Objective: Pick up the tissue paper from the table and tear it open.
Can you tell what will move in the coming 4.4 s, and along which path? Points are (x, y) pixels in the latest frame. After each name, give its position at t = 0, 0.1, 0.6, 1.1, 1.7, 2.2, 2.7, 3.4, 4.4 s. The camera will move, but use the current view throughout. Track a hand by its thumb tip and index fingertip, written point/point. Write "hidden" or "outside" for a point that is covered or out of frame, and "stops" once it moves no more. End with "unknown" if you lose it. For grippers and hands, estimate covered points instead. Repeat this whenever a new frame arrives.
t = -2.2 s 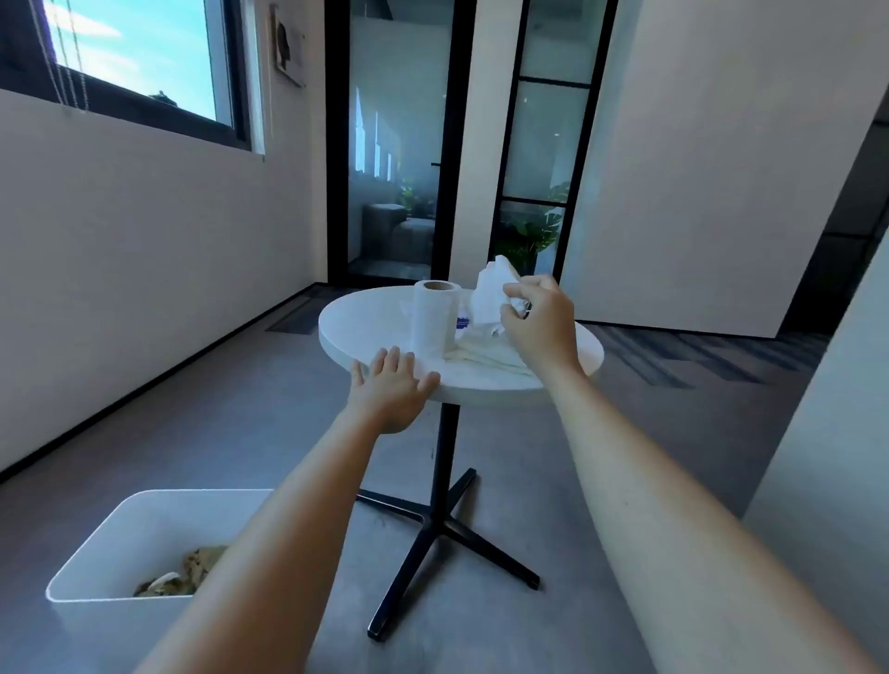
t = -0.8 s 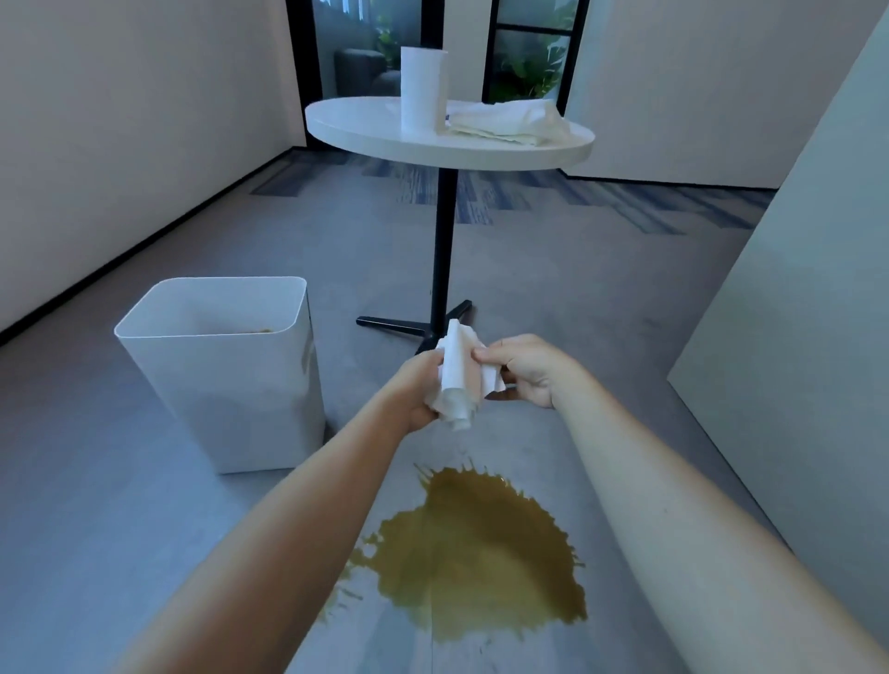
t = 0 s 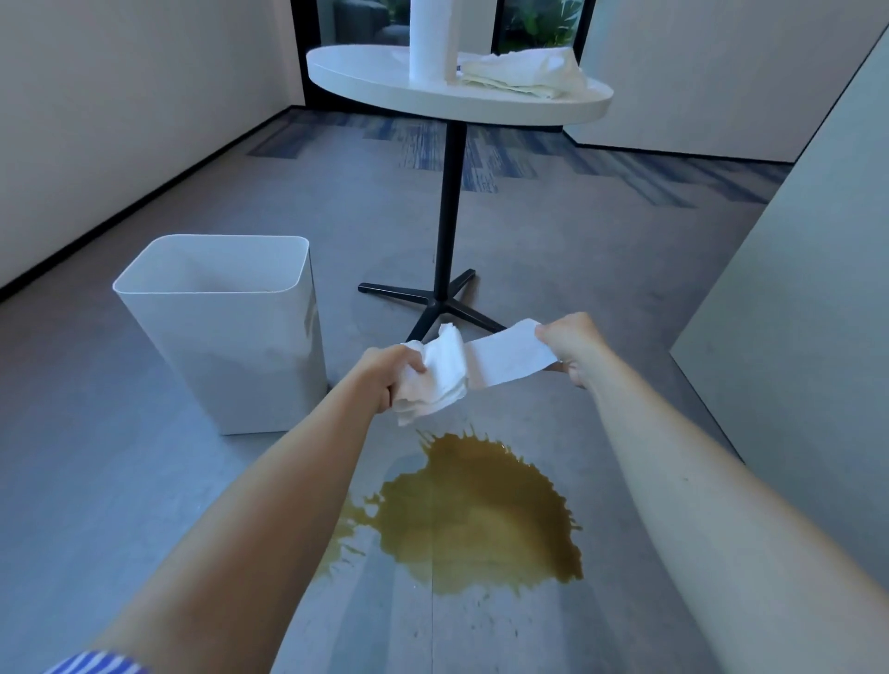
white tissue paper wad: (447, 371) (451, 372) (460, 376) (470, 358) (453, 386) (448, 373) (475, 353) (485, 382) (443, 389)
left hand: (424, 370)/(410, 363) (417, 373)/(412, 368) (493, 350)/(441, 360) (493, 365)/(486, 362) (410, 355)/(422, 351) (454, 317)/(451, 338) (468, 300)/(464, 304) (498, 322)/(502, 366) (409, 352)/(401, 357)
right hand: (539, 335)/(538, 335) (553, 347)/(546, 341) (513, 329)/(497, 312) (519, 298)/(498, 284) (586, 341)/(583, 331) (561, 317)/(562, 326) (504, 340)/(511, 343) (490, 359)/(480, 353) (545, 344)/(553, 350)

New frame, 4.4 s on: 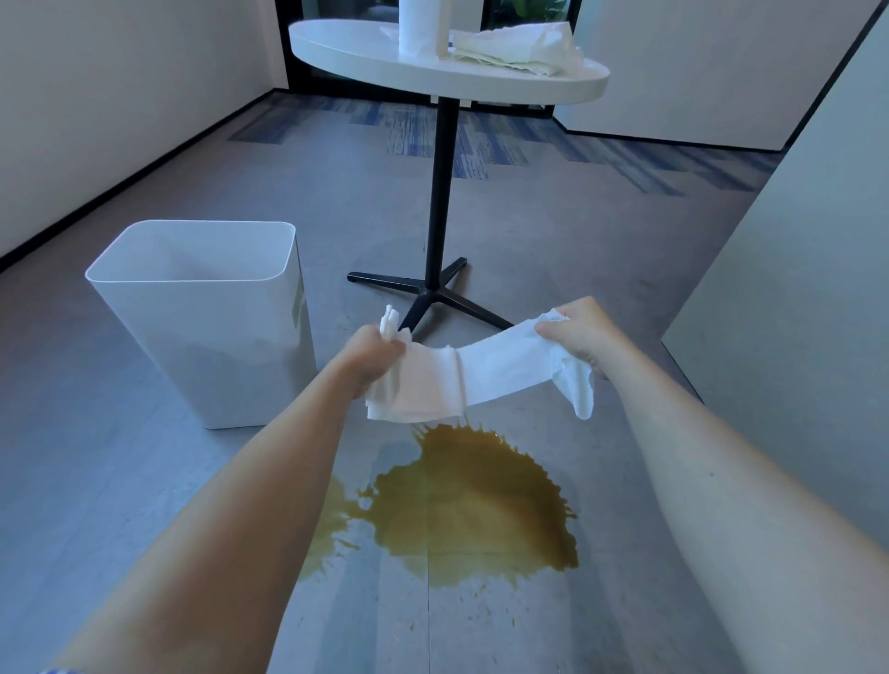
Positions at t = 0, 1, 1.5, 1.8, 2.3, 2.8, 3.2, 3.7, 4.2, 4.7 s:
white tissue paper wad: (438, 378) (402, 349) (408, 379) (420, 376) (402, 345) (393, 367) (384, 388) (402, 398) (425, 376) (416, 387)
white tissue strip: hidden (547, 359) (510, 366) (498, 373) (488, 400) (485, 385) (508, 377) (507, 384) (490, 372) (460, 400)
left hand: (402, 341)/(393, 346) (389, 315)/(374, 323) (452, 325)/(425, 362) (447, 352)/(433, 357) (411, 312)/(410, 322) (416, 331)/(402, 340) (423, 360)/(395, 354) (455, 385)/(427, 355) (466, 340)/(456, 339) (459, 356)/(438, 351)
right hand: (542, 331)/(551, 337) (576, 315)/(579, 324) (507, 325)/(509, 341) (484, 331)/(485, 336) (490, 391)/(485, 386) (484, 364)/(492, 356) (478, 346)/(488, 347) (500, 332)/(506, 329) (479, 334)/(481, 309) (471, 372)/(474, 358)

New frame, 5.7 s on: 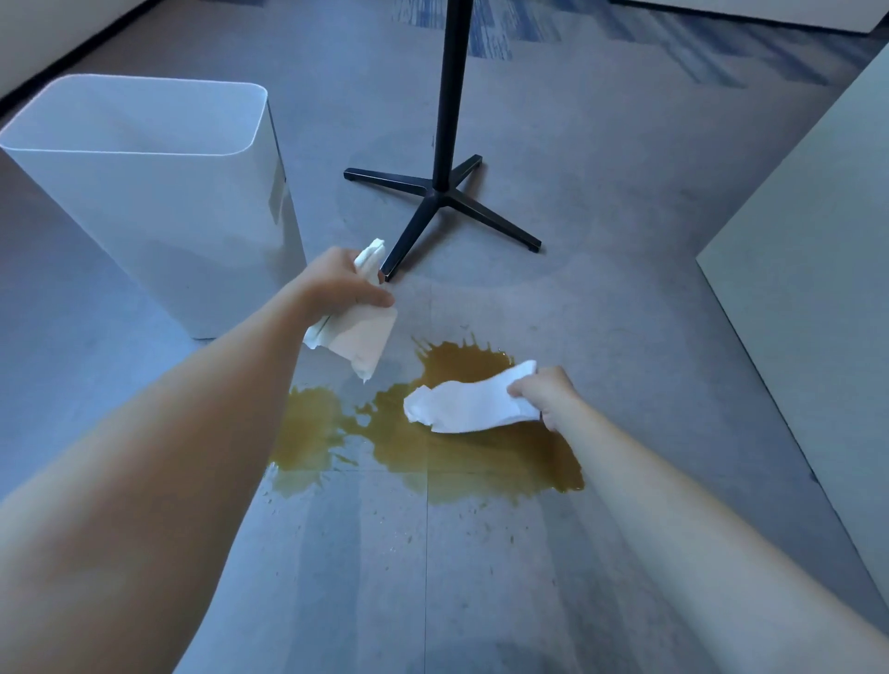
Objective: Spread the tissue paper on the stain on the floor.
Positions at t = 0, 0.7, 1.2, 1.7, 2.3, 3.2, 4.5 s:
white tissue paper wad: (357, 328) (381, 337) (435, 305) (452, 265) (491, 296) (478, 245) (452, 318)
white tissue strip: (472, 403) (481, 417) (487, 429) stops
left hand: (392, 301)/(378, 285) (416, 312)/(406, 299) (437, 277)/(446, 264) (432, 201)/(426, 239) (397, 313)/(379, 304) (433, 54)/(448, 70) (384, 125)/(391, 153)
right hand: (506, 392)/(524, 380) (516, 440)/(512, 412) (473, 308)/(455, 320) (498, 240)/(494, 228) (577, 239)/(569, 230) (500, 292)/(488, 283) (478, 339)/(457, 324)

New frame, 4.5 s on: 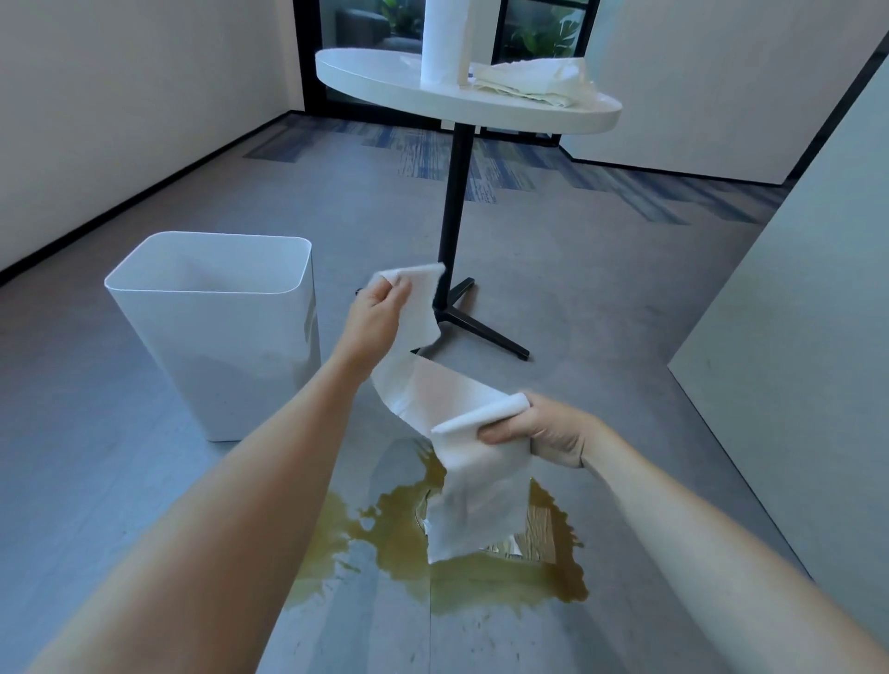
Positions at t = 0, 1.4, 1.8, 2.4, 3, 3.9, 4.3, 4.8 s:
white tissue paper wad: (458, 424) (498, 380) (504, 395) (510, 399) (503, 409) (435, 490) (442, 501) (449, 496)
folded white tissue strip: hidden hidden hidden hidden (395, 385) (309, 521) stops
left hand: (407, 277)/(410, 294) (484, 342)/(496, 327) (446, 347)/(468, 328) (427, 362)/(443, 358) (404, 356)/(404, 365) (280, 530)/(284, 540) (329, 535)/(307, 503) (380, 501)/(399, 455)
right hand: (481, 443)/(463, 429) (512, 343)/(491, 349) (493, 356)/(485, 360) (484, 378)/(481, 380) (479, 397)/(483, 406) (406, 477)/(423, 462) (412, 490)/(426, 478) (426, 496)/(435, 489)

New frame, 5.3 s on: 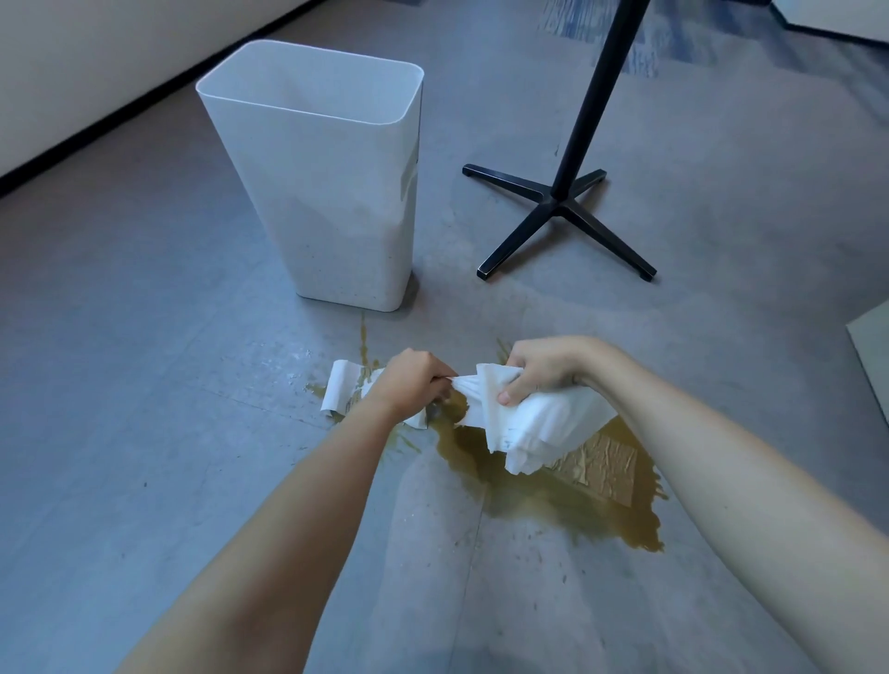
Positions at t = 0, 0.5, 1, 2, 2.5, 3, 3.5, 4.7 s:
white tissue paper wad: (536, 417) (603, 402) (588, 397) (584, 403) (585, 409) (605, 411) (603, 414) (595, 419)
folded white tissue strip: (369, 392) (375, 392) (373, 391) (382, 392) (384, 394) (392, 396) (390, 395) (384, 395)
left hand: (443, 376)/(457, 381) (437, 424)/(418, 365) (423, 409)/(400, 365) (414, 405)/(392, 388) (425, 398)/(424, 415) (449, 413)/(447, 418) (446, 414)/(450, 374) (433, 371)/(427, 377)
right hand: (499, 401)/(518, 403) (568, 380)/(588, 377) (555, 377)/(577, 376) (557, 382)/(580, 382) (559, 386)/(583, 386) (582, 387)/(609, 385) (584, 391)/(612, 392) (578, 393)/(601, 395)

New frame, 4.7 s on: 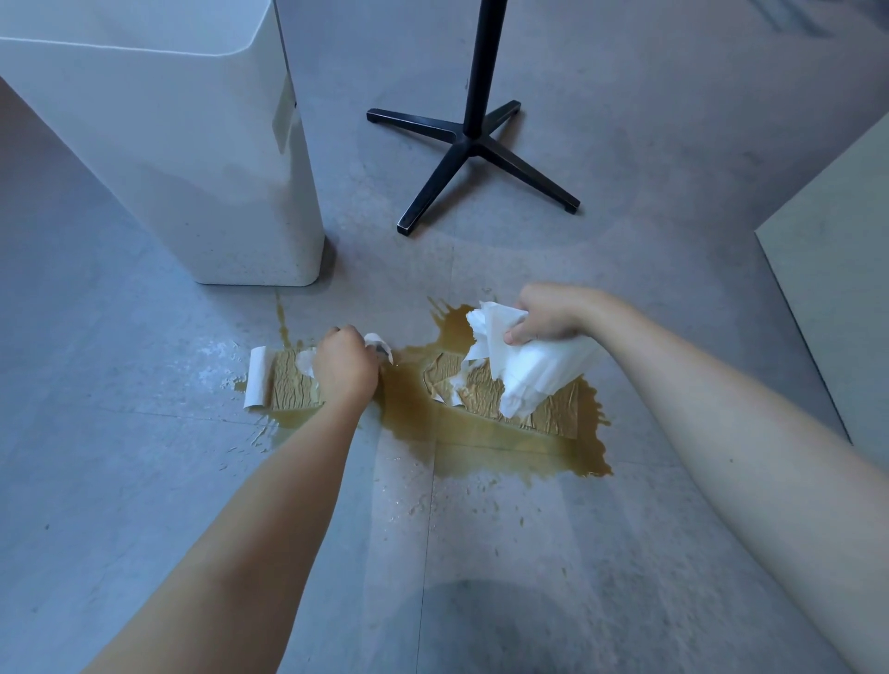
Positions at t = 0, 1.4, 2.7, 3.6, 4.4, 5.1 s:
white tissue paper wad: (528, 361) (546, 369) (537, 364) (520, 364) (529, 372) (526, 371)
left hand: (363, 341)/(358, 348) (393, 349)/(399, 349) (381, 398)/(406, 355) (334, 371)/(329, 359) (380, 399)/(386, 390) (375, 386)/(356, 384)
right hand: (508, 339)/(530, 337) (527, 345)/(549, 345) (515, 342)/(538, 340) (498, 342)/(521, 336) (508, 348)/(530, 343) (506, 348)/(528, 343)

